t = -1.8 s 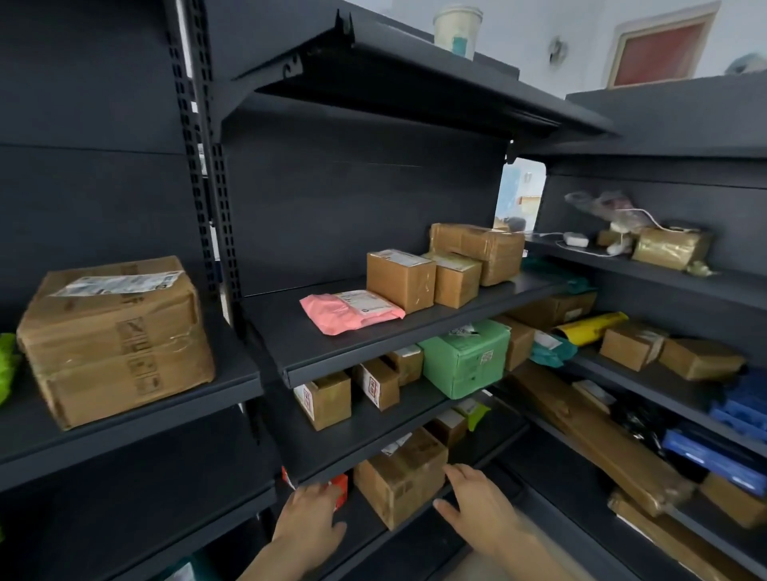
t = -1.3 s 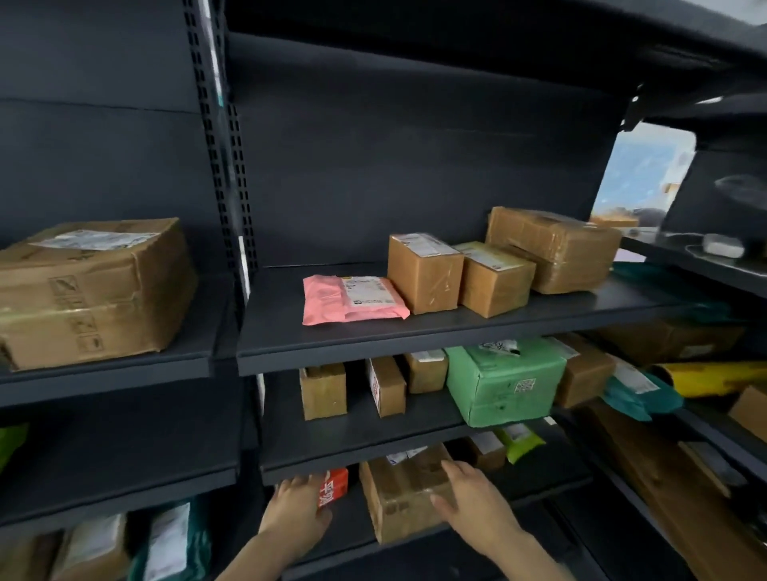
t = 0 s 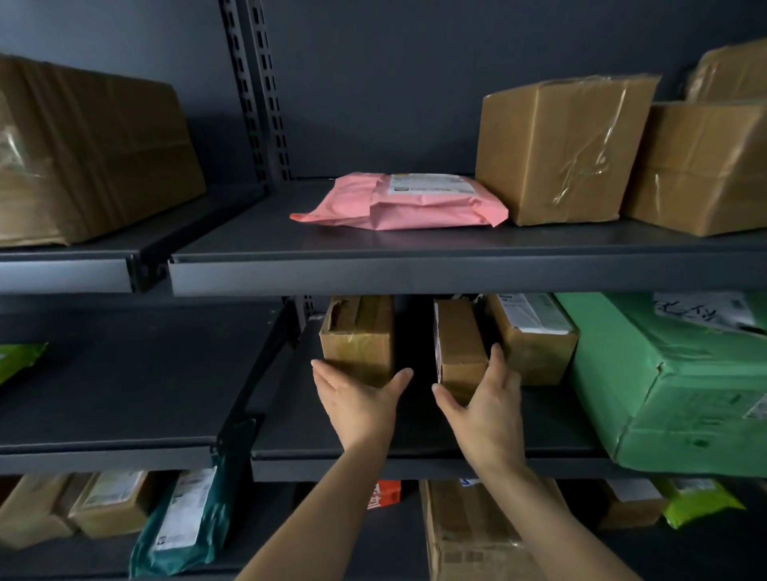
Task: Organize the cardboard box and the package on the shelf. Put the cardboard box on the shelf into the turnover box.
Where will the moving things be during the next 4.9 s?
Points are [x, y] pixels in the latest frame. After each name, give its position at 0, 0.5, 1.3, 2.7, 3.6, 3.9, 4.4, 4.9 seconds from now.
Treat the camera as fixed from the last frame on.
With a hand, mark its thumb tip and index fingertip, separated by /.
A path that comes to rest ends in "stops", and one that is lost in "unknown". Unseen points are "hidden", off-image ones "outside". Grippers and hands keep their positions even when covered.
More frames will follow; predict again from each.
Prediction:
cardboard box with red-framed sticker: [358, 339] [357, 344] [364, 377] [319, 497] hidden hidden hidden hidden
slim cardboard box with red-framed sticker: [459, 347] [454, 358] [461, 392] [483, 492] outside outside hidden hidden
left hand: [410, 366]/[310, 356] [391, 380]/[319, 354] [341, 385]/[310, 361] [259, 566]/[277, 492] unknown
right hand: [435, 381]/[497, 333] [447, 383]/[475, 345] [477, 395]/[485, 391] [523, 544]/[522, 455] outside unknown

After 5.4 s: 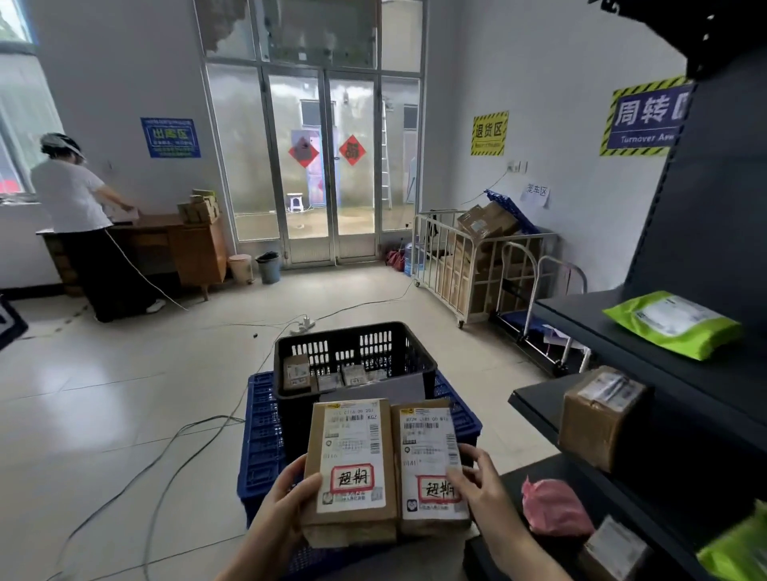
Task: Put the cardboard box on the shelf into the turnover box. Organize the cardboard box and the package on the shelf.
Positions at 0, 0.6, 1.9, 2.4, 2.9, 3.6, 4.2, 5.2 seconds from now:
cardboard box with red-framed sticker: [350, 470] [343, 377] [335, 357] [329, 366] [330, 365] [328, 356] [328, 356] hidden
slim cardboard box with red-framed sticker: [429, 466] [393, 374] [364, 351] [356, 361] [356, 366] [356, 355] [356, 355] hidden
left hand: [326, 480]/[320, 457] [328, 381]/[322, 375] [329, 354]/[315, 365] [325, 364]/[316, 372] [322, 365]/[310, 362] [339, 351]/[327, 344] [359, 342]/[356, 334] [511, 446]/[524, 432]
right hand: [447, 467]/[450, 448] [404, 376]/[407, 367] [371, 352]/[373, 349] [363, 360]/[365, 361] [358, 366]/[364, 364] [368, 352]/[373, 347] [389, 347]/[400, 337] [553, 480]/[599, 479]

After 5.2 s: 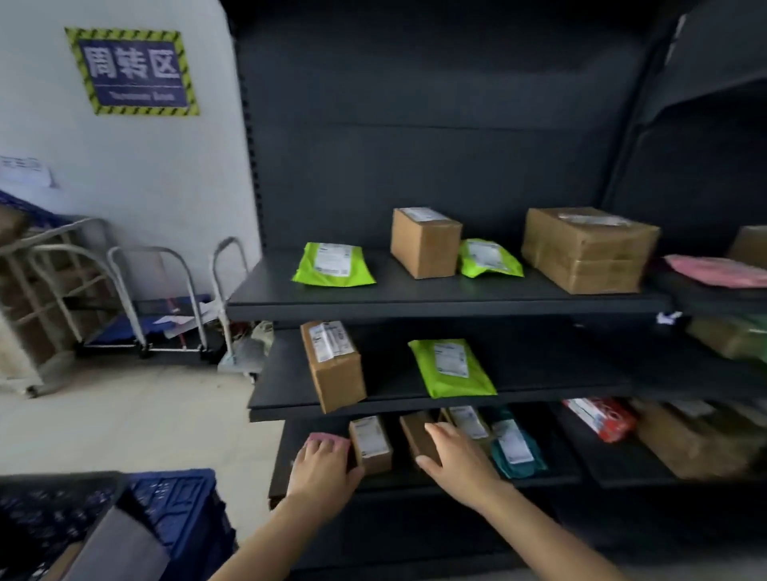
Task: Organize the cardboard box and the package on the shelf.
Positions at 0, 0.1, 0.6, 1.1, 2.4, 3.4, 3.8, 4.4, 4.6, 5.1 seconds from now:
small taped cardboard box with white label: [726, 335] [726, 335] [726, 335] [726, 335] [726, 335] [726, 335] [726, 335] [726, 335] [726, 335] [748, 350]
left hand: [362, 461]/[349, 437] [404, 462]/[386, 441] [617, 507]/[582, 470] outside/[740, 478] outside outside outside outside/[748, 355] outside/[733, 341] [766, 338]/[735, 340]
right hand: [416, 449]/[425, 415] [457, 458]/[465, 423] [693, 515]/[686, 473] outside outside outside outside outside outside outside

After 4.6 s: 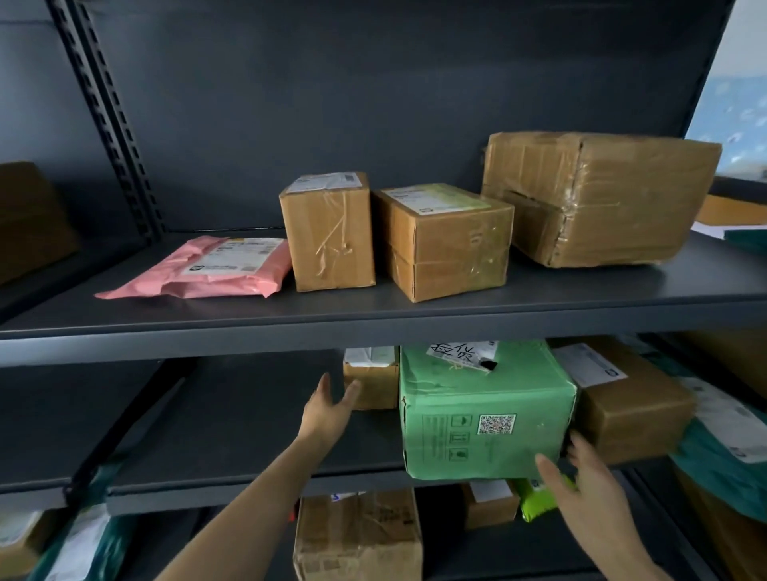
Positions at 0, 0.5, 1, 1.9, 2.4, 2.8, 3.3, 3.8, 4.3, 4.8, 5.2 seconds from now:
green carton with QR code: [483, 410] [481, 411] [459, 414] [471, 411] [502, 455] [441, 505] [223, 497] [176, 458] [186, 443] stops
small taped cardboard box with white label: [372, 377] [373, 380] [347, 365] [361, 368] [361, 368] [361, 368] [361, 368] [361, 368] [361, 368] [361, 368] [372, 362]
left hand: [358, 381]/[326, 369] [362, 364]/[352, 365] [373, 346]/[365, 368] [409, 451]/[406, 415] [405, 452]/[423, 449] [332, 568]/[340, 532] outside/[97, 561] [43, 484]/[64, 469] [268, 526]/[276, 538] [357, 402]/[335, 379] [346, 369]/[331, 344]
right hand: [532, 461]/[555, 427] [510, 452]/[526, 426] [510, 465]/[521, 437] [517, 464]/[535, 419] [615, 512]/[589, 491] outside/[547, 565] [283, 527]/[301, 490] [205, 447]/[252, 425] [346, 433]/[368, 412] [422, 410]/[433, 382] [401, 378]/[412, 353]

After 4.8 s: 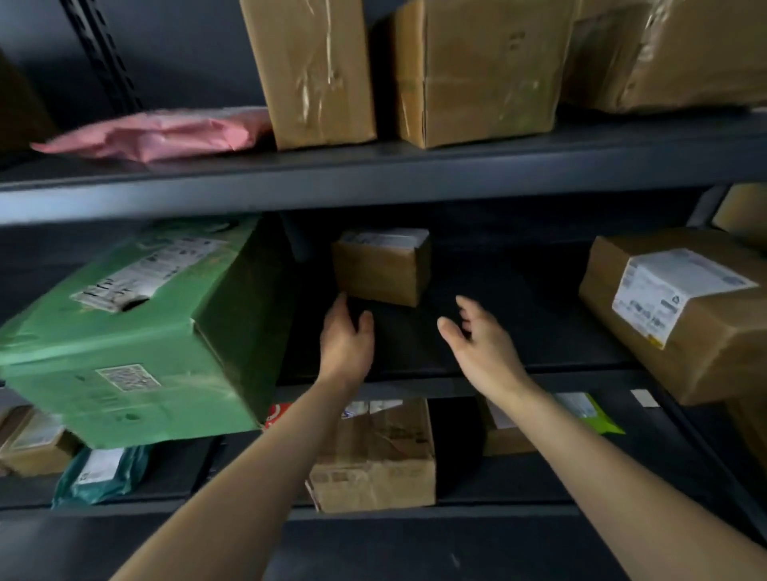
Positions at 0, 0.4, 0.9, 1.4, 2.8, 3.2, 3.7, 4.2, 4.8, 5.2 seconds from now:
small taped cardboard box with white label: [382, 266] [385, 270] [409, 285] [400, 311] [339, 316] stops
medium cardboard box with label over its edge: [683, 311] [683, 311] [683, 311] [683, 311] [668, 320] [659, 326] [602, 305] [582, 304] [491, 308] [462, 316]
teal plastic mailer: outside outside outside outside outside outside outside [736, 349] [599, 340] [616, 330]
left hand: [365, 308]/[341, 285] [356, 279]/[339, 254] [371, 293]/[371, 274] [376, 302]/[342, 302] [525, 330]/[504, 321] [670, 305]/[635, 321] [655, 261]/[572, 264] [647, 278]/[544, 256] [510, 261]/[442, 270] [421, 283]/[411, 314]
right hand: [439, 315]/[454, 289] [417, 287]/[430, 263] [432, 313]/[447, 292] [432, 345]/[460, 306] [738, 297]/[741, 269] outside outside [729, 364]/[690, 354] [596, 435]/[576, 401] [571, 365]/[566, 330]

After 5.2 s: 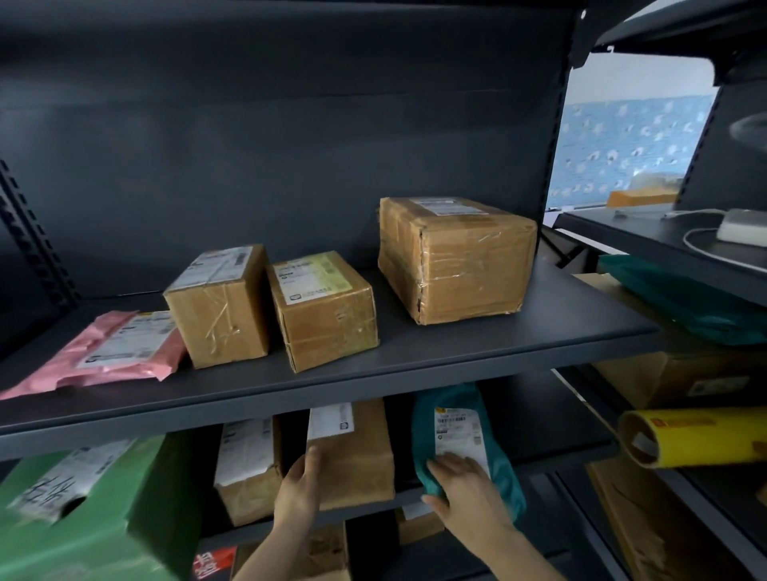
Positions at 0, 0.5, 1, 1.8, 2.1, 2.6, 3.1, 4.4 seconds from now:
small flat brown box with white label: [418, 522] [418, 522] [418, 522] [417, 505] [417, 506] [434, 535] [441, 530] [441, 530]
lime green mailer: [473, 507] [473, 507] [473, 507] [463, 470] [465, 469] [486, 497] stops
left hand: [310, 441]/[310, 456] [367, 571]/[342, 535] outside/[385, 565] [416, 521]/[418, 493] [413, 520]/[414, 495] [428, 549]/[432, 519] outside/[313, 569] outside/[282, 556]
right hand: [421, 490]/[422, 456] outside/[467, 533] outside/[496, 557] [439, 529]/[448, 494] [466, 557]/[468, 537] outside/[484, 571] [368, 574]/[365, 541] outside/[366, 553]

